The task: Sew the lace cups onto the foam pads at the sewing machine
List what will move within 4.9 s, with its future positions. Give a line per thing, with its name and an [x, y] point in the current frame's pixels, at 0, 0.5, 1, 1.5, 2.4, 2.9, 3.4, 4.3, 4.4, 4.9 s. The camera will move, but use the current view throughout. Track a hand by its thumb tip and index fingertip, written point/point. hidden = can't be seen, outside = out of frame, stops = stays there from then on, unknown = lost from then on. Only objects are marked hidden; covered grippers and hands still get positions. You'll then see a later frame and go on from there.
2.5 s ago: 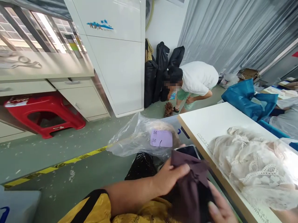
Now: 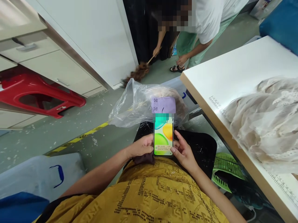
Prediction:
black smartphone: [163, 135] [162, 132] [162, 131] [162, 131] [169, 136] [172, 131] [172, 130] [171, 131] [172, 132] [169, 130]
dark purple cloth: [144, 159] [144, 155] [144, 156] [144, 157] [147, 162] [153, 161] [156, 164] stops
left hand: [159, 151]/[167, 140] [157, 148]/[164, 136] [156, 147]/[164, 135] [156, 148]/[164, 137] [161, 154]/[170, 143] [161, 132]/[178, 141] [157, 131]/[179, 143] [157, 131]/[178, 142] [157, 132]/[178, 141] [155, 131]/[176, 146]
right hand: [172, 149]/[174, 131] [171, 149]/[171, 134] [173, 149]/[172, 135] [182, 147]/[177, 138] [181, 113]/[178, 120] [186, 108]/[181, 115] [185, 108]/[180, 115] [174, 158]/[172, 146] [172, 153]/[170, 141] [181, 147]/[179, 138]

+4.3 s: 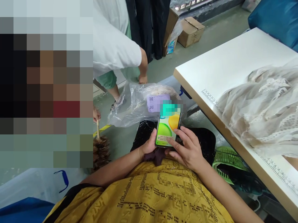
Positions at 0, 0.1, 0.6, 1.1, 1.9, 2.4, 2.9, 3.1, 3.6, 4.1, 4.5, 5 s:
black smartphone: [168, 126] [169, 127] [166, 126] [167, 126] [166, 126] [169, 127] [169, 128] [169, 128] [168, 129] [163, 129] [157, 127] [152, 128]
dark purple cloth: [155, 156] [155, 156] [155, 156] [155, 157] [155, 156] [155, 159] [155, 158] [155, 159] [155, 157] [151, 155] [146, 154] [142, 156]
left hand: [155, 127]/[176, 137] [155, 127]/[176, 136] [152, 127]/[173, 140] [153, 129]/[173, 141] [152, 128]/[173, 134] [154, 130]/[175, 134] [154, 131]/[174, 135] [154, 131]/[175, 137] [154, 130]/[175, 137] [150, 128]/[171, 139] [146, 128]/[165, 135] [140, 130]/[160, 135]
right hand: [172, 151]/[169, 139] [170, 146]/[167, 135] [178, 140]/[175, 131] [166, 141]/[166, 130] [181, 144]/[177, 138] [177, 139]/[176, 129] [176, 133]/[175, 122] [176, 132]/[175, 121] [174, 131]/[173, 120] [189, 134]/[187, 127] [199, 137]/[198, 134] [197, 138]/[196, 136]

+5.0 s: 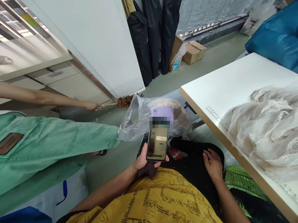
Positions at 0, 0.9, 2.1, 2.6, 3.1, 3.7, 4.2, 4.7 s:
black smartphone: [158, 141] [164, 143] [166, 142] stops
dark purple cloth: [148, 170] [152, 175] [153, 175] [153, 175] [152, 175] [154, 174] stops
left hand: [147, 142]/[166, 148] [150, 143]/[174, 151] [151, 144]/[171, 147] [152, 144]/[172, 147] [151, 144]/[170, 146] [153, 143]/[170, 144] [153, 143]/[169, 144] [153, 143]/[173, 150]
right hand: [204, 154]/[203, 151] [189, 154]/[186, 146] [179, 156]/[177, 144] [179, 156]/[177, 144] [180, 157]/[177, 146] [166, 177]/[162, 166] [164, 175]/[161, 162] [172, 175]/[167, 164]

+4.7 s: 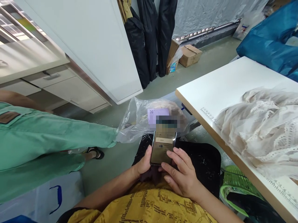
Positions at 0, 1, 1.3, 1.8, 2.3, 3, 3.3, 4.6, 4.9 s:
black smartphone: [164, 143] [162, 143] [163, 142] [163, 143] [168, 148] [172, 146] [171, 142] stops
dark purple cloth: [152, 175] [149, 173] [150, 173] [150, 174] [151, 174] [152, 165] [151, 159] stops
left hand: [150, 145]/[170, 151] [149, 143]/[169, 151] [149, 143]/[169, 149] [150, 144]/[170, 153] [156, 144]/[175, 160] [162, 140]/[177, 164] [162, 135]/[174, 160] stops
right hand: [168, 175]/[163, 165] [175, 166]/[170, 161] [176, 166]/[171, 161] [178, 165]/[172, 162] [195, 153]/[191, 151] [205, 152]/[211, 148] stops

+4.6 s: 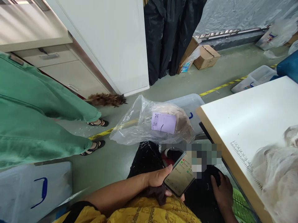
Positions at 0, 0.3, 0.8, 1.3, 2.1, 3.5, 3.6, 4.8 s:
black smartphone: [183, 173] [183, 174] [182, 167] [183, 179] [194, 206] [183, 197] [182, 195] [188, 201]
dark purple cloth: [156, 194] [156, 194] [158, 194] outside outside outside outside outside
left hand: [173, 163]/[183, 200] [172, 161]/[183, 202] [169, 162]/[189, 189] [166, 181]/[194, 189] [174, 213]/[202, 214] [165, 202]/[192, 209] [164, 201]/[190, 206] [171, 206]/[196, 214]
right hand: [212, 176]/[219, 172] [212, 176]/[219, 172] [213, 176]/[219, 172] [211, 191]/[212, 188] outside [188, 196]/[189, 199] [191, 200]/[191, 202] [203, 214]/outside

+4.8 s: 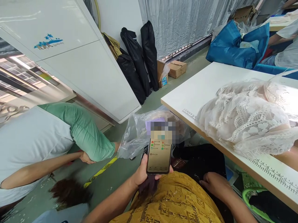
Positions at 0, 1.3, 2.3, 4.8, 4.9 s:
right hand: [202, 179]/[208, 189] [208, 186]/[217, 195] [208, 191]/[218, 201] [165, 179]/[164, 171] [167, 181]/[166, 174]

